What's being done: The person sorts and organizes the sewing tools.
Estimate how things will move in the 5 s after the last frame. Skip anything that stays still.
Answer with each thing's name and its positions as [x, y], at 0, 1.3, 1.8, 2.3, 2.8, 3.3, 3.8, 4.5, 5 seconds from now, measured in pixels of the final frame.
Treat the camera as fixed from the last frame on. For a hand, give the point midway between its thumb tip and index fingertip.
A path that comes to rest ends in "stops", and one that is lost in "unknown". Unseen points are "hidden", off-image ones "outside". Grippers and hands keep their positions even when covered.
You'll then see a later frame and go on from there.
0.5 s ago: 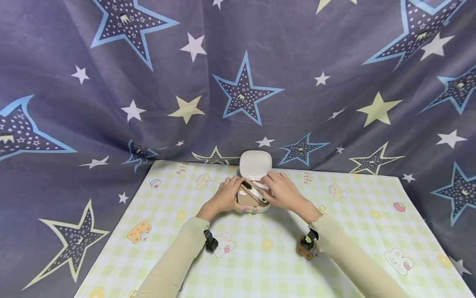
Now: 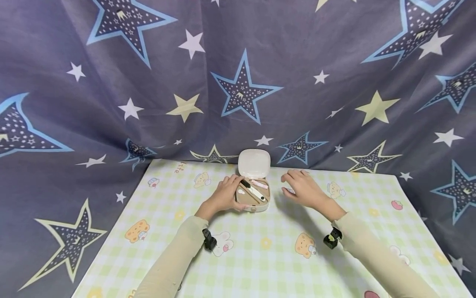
small yellow thread spool: [321, 207] [321, 207] [321, 205] [318, 203] [317, 204] [315, 203] [305, 195] [290, 182] [283, 181]
right hand: [276, 184] [312, 205] [314, 206] [315, 206] [312, 206] [311, 205] [298, 196] [284, 182] [275, 180]

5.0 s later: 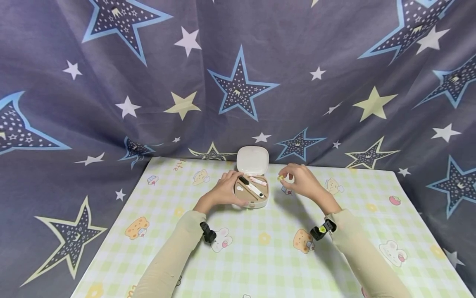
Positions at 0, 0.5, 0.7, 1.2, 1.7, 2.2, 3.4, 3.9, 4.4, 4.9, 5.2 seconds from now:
small yellow thread spool: [280, 178] [267, 181] [263, 183] [258, 187] hidden hidden hidden hidden hidden hidden hidden
right hand: [273, 178] [261, 181] [256, 183] [251, 187] [246, 190] [241, 191] [237, 195] [237, 196] [237, 195] [236, 194] [243, 176]

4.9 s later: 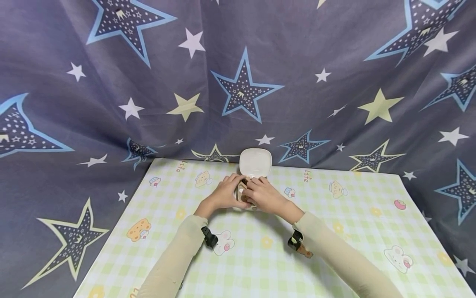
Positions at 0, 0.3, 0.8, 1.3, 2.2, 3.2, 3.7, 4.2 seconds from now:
left hand: [242, 190] [240, 181] [227, 163] [229, 163] [233, 163] [234, 165] stops
right hand: [239, 197] [246, 179] [276, 154] [271, 160] [267, 162] [266, 163] stops

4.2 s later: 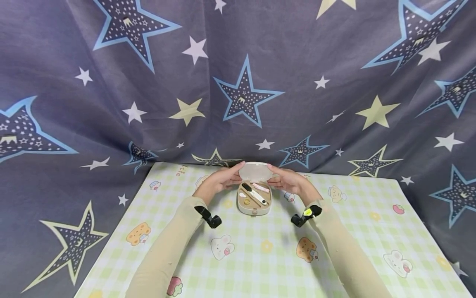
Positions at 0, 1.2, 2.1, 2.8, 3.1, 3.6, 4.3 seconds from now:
left hand: [236, 170] [241, 177] [240, 183] [239, 187] [240, 189] stops
right hand: [263, 169] [263, 177] [261, 184] [261, 189] [260, 191] stops

